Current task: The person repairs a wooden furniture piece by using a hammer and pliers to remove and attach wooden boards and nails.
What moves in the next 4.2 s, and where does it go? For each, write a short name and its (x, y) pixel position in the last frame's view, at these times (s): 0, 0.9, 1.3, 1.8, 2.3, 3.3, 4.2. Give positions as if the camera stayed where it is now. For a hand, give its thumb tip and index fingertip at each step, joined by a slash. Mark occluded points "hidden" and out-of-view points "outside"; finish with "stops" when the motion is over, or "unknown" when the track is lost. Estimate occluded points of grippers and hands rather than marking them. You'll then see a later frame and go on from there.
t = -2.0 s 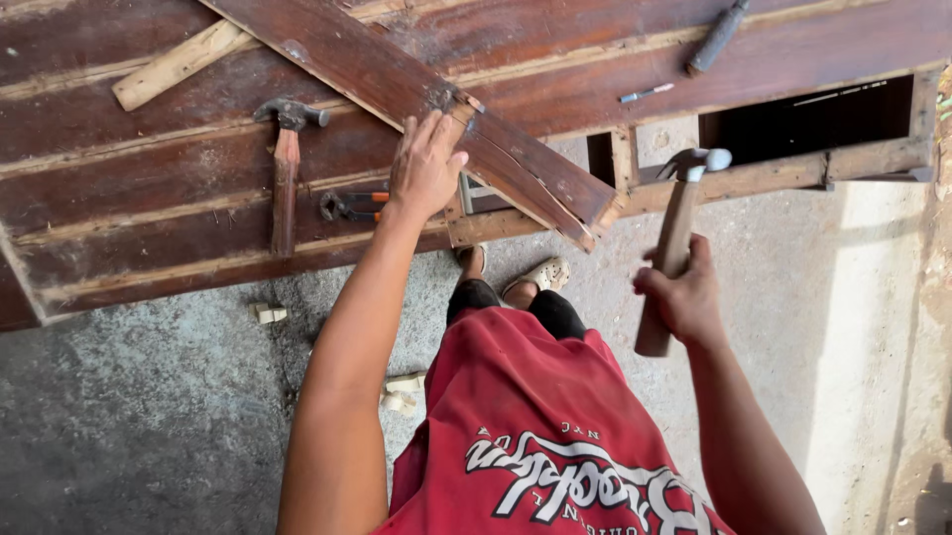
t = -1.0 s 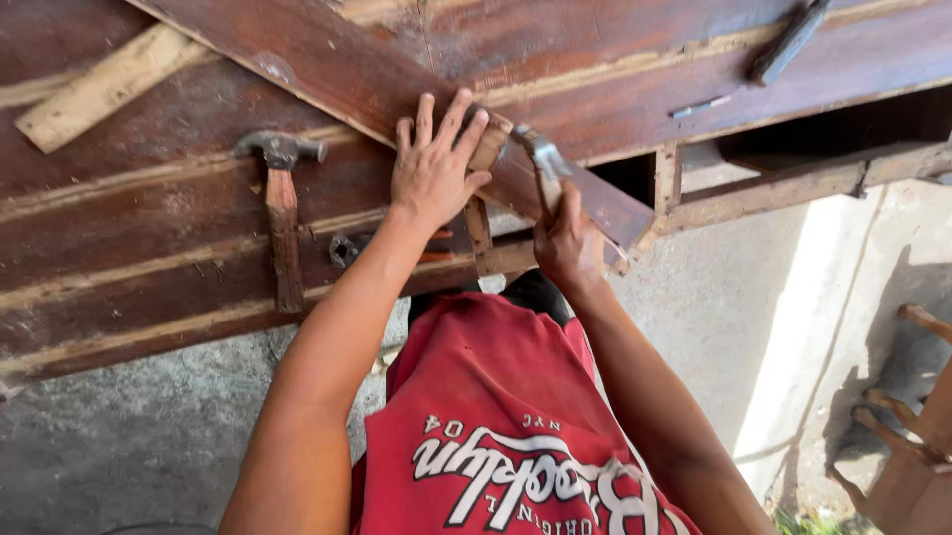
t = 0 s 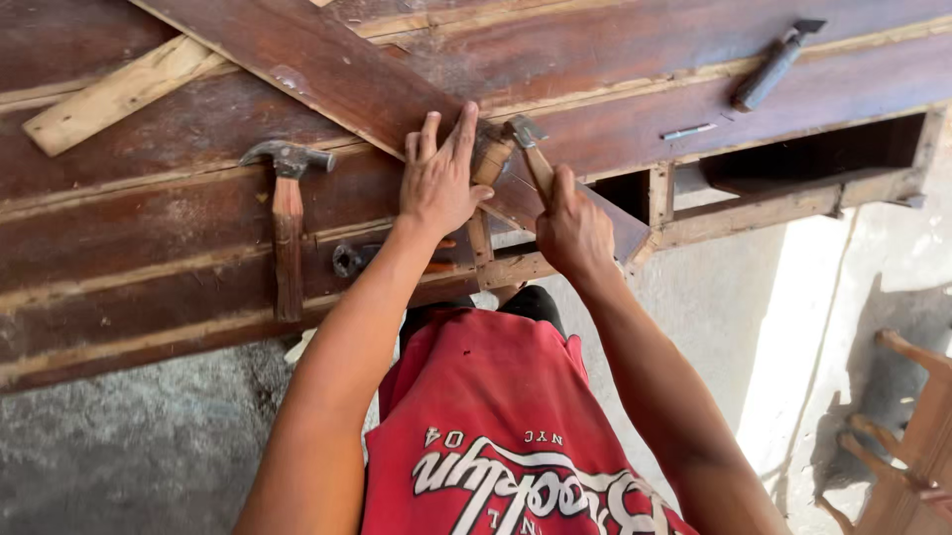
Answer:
cracked dark brown wooden board: (364, 86) (398, 116) (418, 119) (416, 127) (445, 151) (597, 112) (561, 170)
claw hammer with silver head and light wooden handle: (541, 172) (710, 334) (668, 371) (698, 368) (770, 323) (905, 110) (905, 110)
left hand: (491, 196)/(465, 102) (519, 245)/(546, 190) (544, 272)/(609, 213) (559, 271)/(612, 223) (584, 263)/(647, 209) (768, 196)/(737, 197) (693, 323)/(813, 241)
right hand: (553, 216)/(557, 178) (684, 348)/(712, 350) (647, 387)/(673, 381) (675, 379)/(701, 375) (747, 333)/(763, 337) (782, 271)/(763, 229) (737, 370)/(865, 267)

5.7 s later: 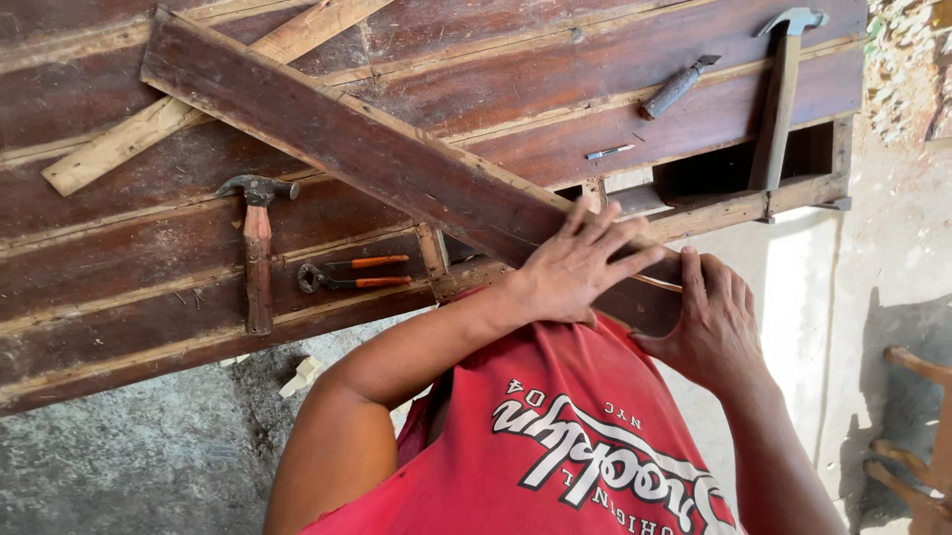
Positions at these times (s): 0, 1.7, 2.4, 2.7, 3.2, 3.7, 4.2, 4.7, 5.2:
cracked dark brown wooden board: (394, 166) (235, 376) (166, 341) (140, 328) (179, 336) (187, 355) (194, 370) (136, 423) (136, 423)
claw hammer with silver head and light wooden handle: (782, 97) (789, 73) (437, 104) (450, 116) stops
orange-handled pincers: (351, 273) (351, 273) (351, 273) (351, 273) (391, 272) (503, 244) (459, 246) (447, 234) (429, 237)
left hand: (593, 315)/(657, 240) (232, 397)/(230, 399) unknown
right hand: (635, 338)/(690, 245) (756, 114)/(777, 89) (457, 188)/(446, 146) (381, 296)/(352, 255) (417, 288)/(410, 266) (533, 275)/(533, 257) (484, 261)/(487, 252) (465, 244)/(476, 243) (450, 252)/(454, 239)

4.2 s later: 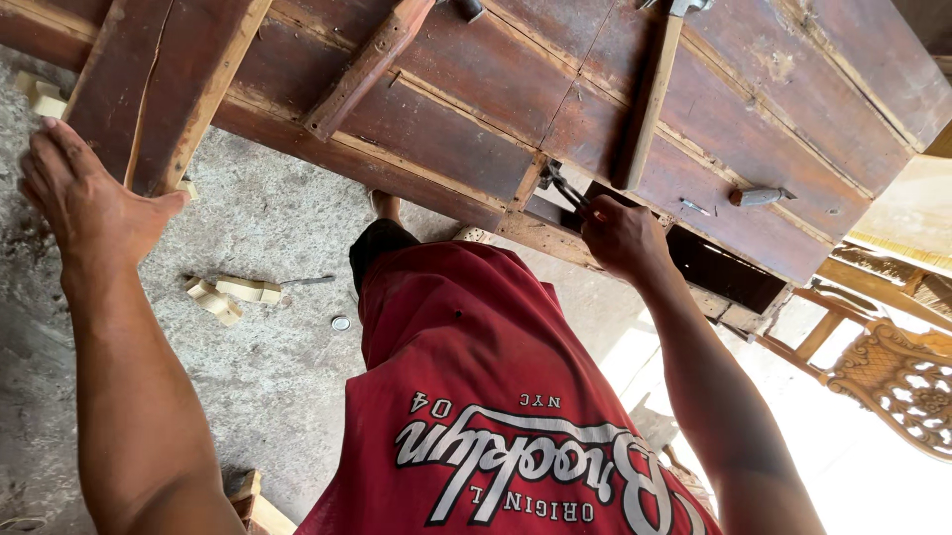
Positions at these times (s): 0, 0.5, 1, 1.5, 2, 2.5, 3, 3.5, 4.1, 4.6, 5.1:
cracked dark brown wooden board: (167, 82) (181, 58) stops
orange-handled pincers: (571, 193) (566, 174) (561, 165) (565, 176) (563, 171) (555, 174) (557, 169) (564, 184) (562, 178) (566, 282) (550, 249)
left hand: (188, 194)/(45, 120) (450, 225)/(451, 175) (434, 207)/(458, 175) (427, 205)/(463, 175) (435, 201)/(464, 170) (429, 198)/(466, 169) (436, 196)/(468, 168) (422, 195)/(468, 160) (443, 218)/(469, 164) (478, 237)/(484, 188) (477, 203)/(479, 208)
right hand: (588, 223)/(588, 217) (578, 196)/(583, 201) (572, 193)/(584, 186) (581, 201)/(587, 194) (580, 208)/(582, 192) (572, 197)/(575, 192) (573, 185)/(586, 160) (602, 208)/(583, 174) (585, 207)/(577, 178) (572, 316)/(565, 286) (551, 295)/(544, 270)

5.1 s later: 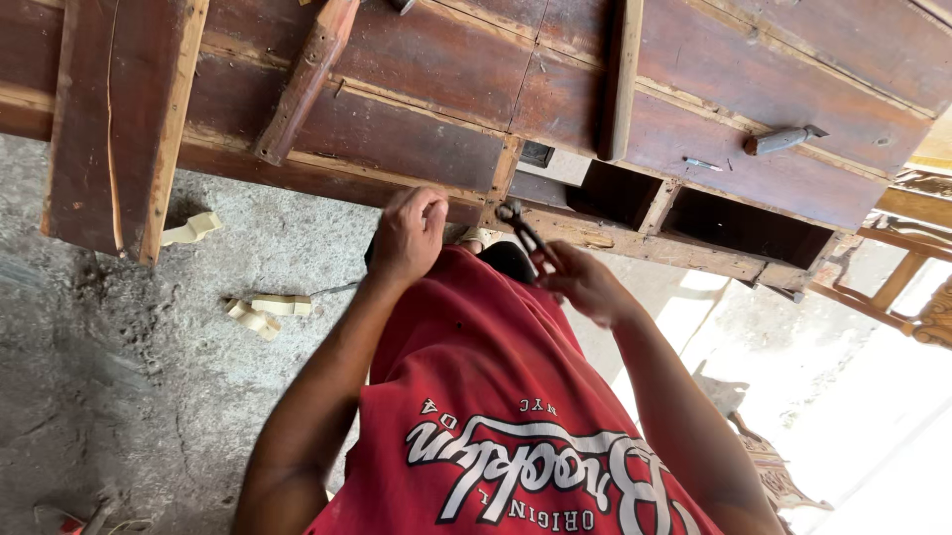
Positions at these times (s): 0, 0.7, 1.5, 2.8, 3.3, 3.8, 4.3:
orange-handled pincers: (530, 238) (528, 211) (524, 214) (579, 291) (556, 231) (557, 225) (553, 309)
left hand: (443, 201)/(447, 206) (409, 215)/(403, 229) (408, 208)/(403, 211) (509, 247)/(500, 244) (408, 221)/(396, 229) (394, 222)/(385, 226) (507, 252)/(518, 258)
right hand: (537, 286)/(528, 261) (534, 233)/(532, 220) (530, 267)/(519, 222) (579, 343)/(571, 299) (561, 256)/(552, 230) (583, 263)/(560, 233) (557, 348)/(557, 309)

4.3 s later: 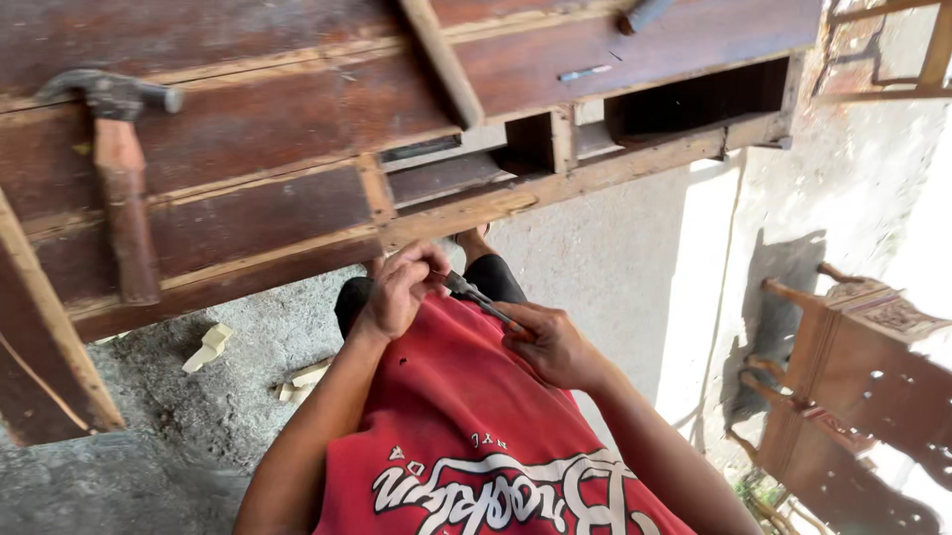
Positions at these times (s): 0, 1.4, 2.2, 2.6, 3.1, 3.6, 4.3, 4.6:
orange-handled pincers: (488, 305) (595, 152) (588, 145) (592, 156) (606, 164) (613, 182) (546, 193) (519, 188)
left hand: (423, 267)/(437, 267) (488, 212)/(468, 192) (211, 174)/(194, 152) (215, 191)/(202, 164) (204, 190)/(195, 157) (378, 166)/(378, 160) (305, 195)/(311, 216) (237, 200)/(244, 211)
right hand: (511, 341)/(490, 304) (626, 152)/(596, 154) (619, 152)/(582, 152) (622, 153)/(589, 153) (652, 146)/(609, 153) (646, 215)/(620, 197) (585, 224)/(564, 193) (557, 206)/(533, 185)

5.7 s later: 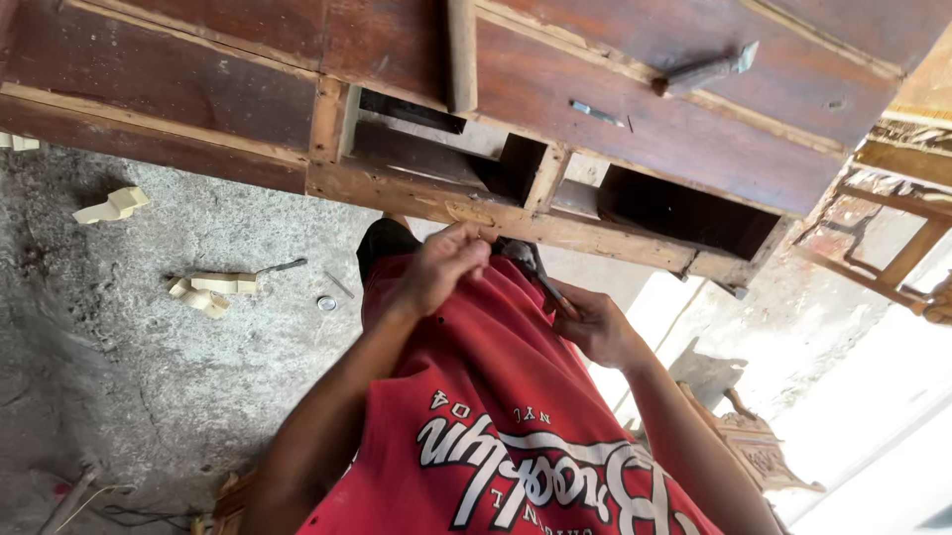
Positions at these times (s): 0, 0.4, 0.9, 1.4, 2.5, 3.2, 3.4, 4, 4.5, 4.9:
orange-handled pincers: (541, 276) (544, 284) (588, 179) (586, 181) (578, 171) (481, 241) (434, 268) (510, 207) outside (669, 21)
left hand: (474, 240)/(479, 245) (497, 237)/(500, 244) (202, 76)/(223, 78) (211, 67)/(217, 62) (175, 71)/(177, 55) (376, 178)/(393, 182) (378, 208)/(389, 211) (291, 226)/(299, 241) (230, 356)/(248, 360) (149, 342)/(157, 340)
right hand: (559, 321)/(540, 281) (574, 329)/(545, 286) (619, 221)/(594, 177) (600, 219)/(583, 172) (598, 249)/(580, 233) (505, 296)/(487, 248) (464, 308)/(438, 271) (541, 250)/(530, 224) (634, 67)/(641, 20) (580, 128)/(575, 104)

